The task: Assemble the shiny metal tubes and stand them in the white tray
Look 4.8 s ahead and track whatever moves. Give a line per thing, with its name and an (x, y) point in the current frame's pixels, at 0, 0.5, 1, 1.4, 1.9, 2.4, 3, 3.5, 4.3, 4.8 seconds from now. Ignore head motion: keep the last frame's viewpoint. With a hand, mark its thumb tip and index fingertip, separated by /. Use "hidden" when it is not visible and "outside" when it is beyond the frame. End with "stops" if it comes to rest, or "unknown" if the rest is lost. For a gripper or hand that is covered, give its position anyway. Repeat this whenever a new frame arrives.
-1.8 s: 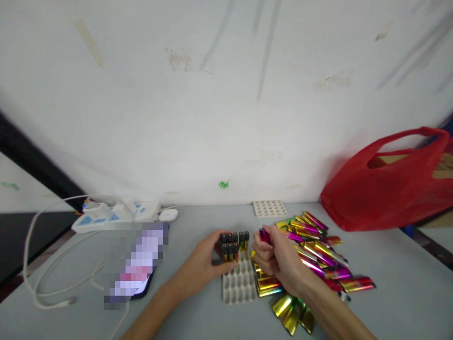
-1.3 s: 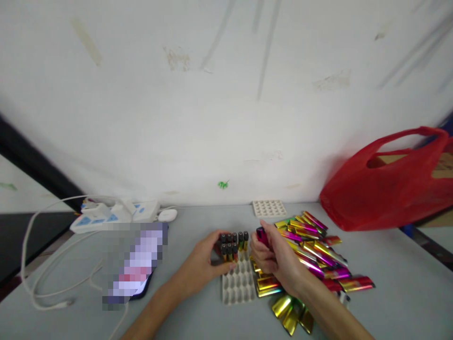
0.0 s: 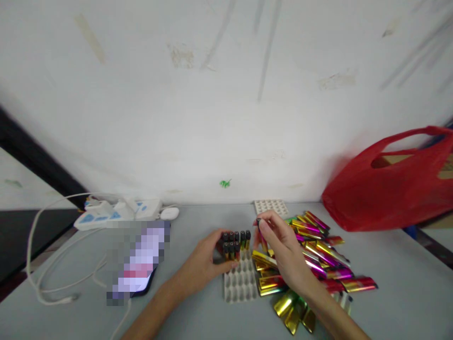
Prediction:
magenta and gold metal tube: (259, 234) (246, 246) (245, 250) stops
gold metal tube: hidden hidden hidden hidden (260, 247) (259, 243) (264, 222) (272, 225) (268, 234) (269, 232)
right hand: (259, 220)/(255, 230) (242, 246)/(245, 246) (241, 253)/(241, 252) (241, 247)/(240, 243) (256, 232)/(262, 237) (256, 243)/(264, 244) (263, 215)/(265, 220) (262, 213)/(263, 220) (261, 222)/(273, 246) (262, 218)/(273, 245)

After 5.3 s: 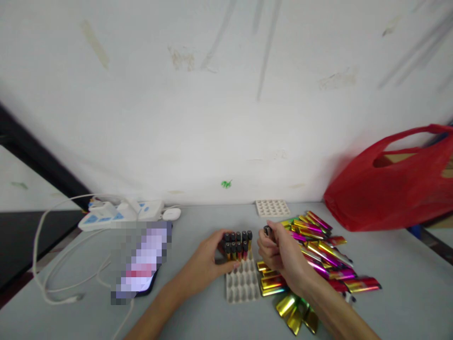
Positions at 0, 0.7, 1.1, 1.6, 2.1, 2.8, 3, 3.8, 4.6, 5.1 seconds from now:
gold metal tube: (269, 234) (267, 235) (255, 245) (252, 249) stops
red and gold metal tube: (273, 283) (273, 283) (273, 283) (273, 283) (273, 283) (271, 280) (270, 279) (264, 233) (265, 238) (270, 234)
right hand: (263, 222)/(274, 246) (264, 215)/(257, 230) (252, 232)/(252, 243) (251, 248)/(249, 246) (257, 233)/(257, 237) (265, 298)/(266, 280) (264, 297)/(267, 282) (265, 225)/(257, 223) (263, 223)/(264, 243) (268, 215)/(272, 246)

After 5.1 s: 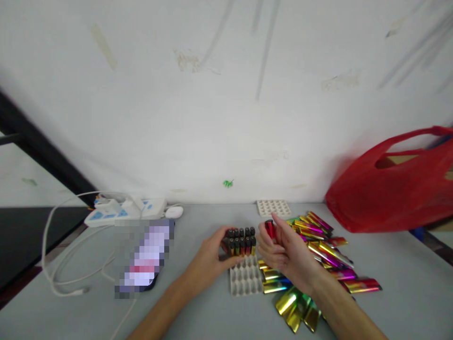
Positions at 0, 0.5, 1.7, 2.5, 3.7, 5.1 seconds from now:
red and gold metal tube: (270, 232) (271, 235) (273, 234) (270, 236) (237, 261) (233, 253)
left hand: (243, 259)/(239, 234) (242, 259)/(239, 234) (241, 259)/(239, 234) (242, 259)/(239, 235) (245, 276)/(241, 236) (245, 274)/(240, 235)
right hand: (269, 214)/(272, 245) (264, 227)/(274, 245) (265, 225)/(277, 245) (262, 225)/(273, 247) (232, 274)/(230, 260) (241, 248)/(237, 246)

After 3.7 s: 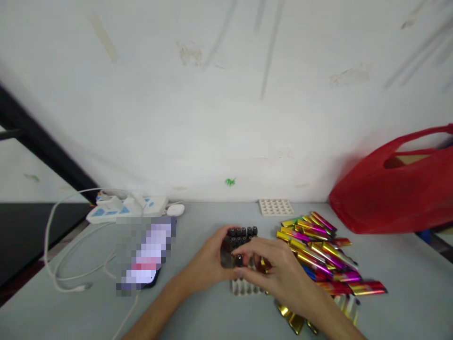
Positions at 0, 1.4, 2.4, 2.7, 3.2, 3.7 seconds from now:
red and gold metal tube: (239, 261) (235, 252) stops
red and gold metal tube: hidden hidden (268, 250) (267, 236) (271, 207) (278, 230)
right hand: (234, 274)/(233, 259) (243, 247)/(240, 246) (262, 250)/(265, 249) (267, 222)/(272, 231) (275, 213)/(270, 208) (267, 223)/(267, 221)

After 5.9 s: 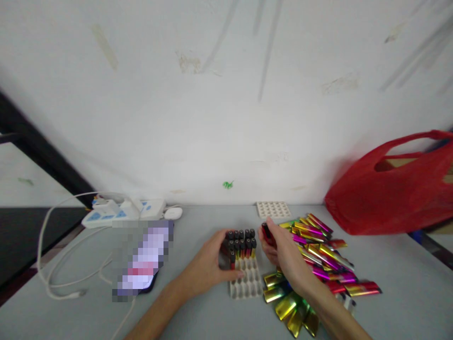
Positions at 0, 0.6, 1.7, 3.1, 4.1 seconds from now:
red and gold metal tube: (268, 234) (257, 238) (242, 262) (238, 258) (238, 258)
red and gold metal tube: hidden hidden hidden (277, 250) (265, 216)
right hand: (264, 218)/(261, 241) (252, 238)/(253, 234) (239, 269)/(236, 259) (276, 254)/(272, 251) (268, 223)/(262, 218)

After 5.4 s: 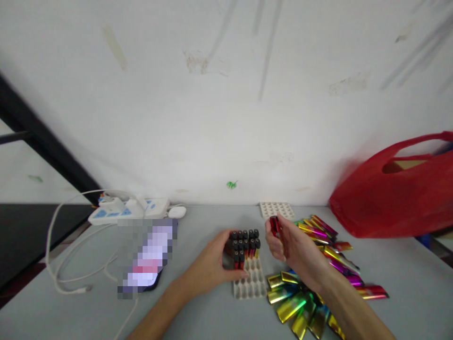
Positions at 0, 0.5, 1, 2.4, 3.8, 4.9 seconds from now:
right hand: (274, 214)/(269, 232) (275, 214)/(270, 231) (278, 211)/(278, 237) (277, 215)/(281, 242) stops

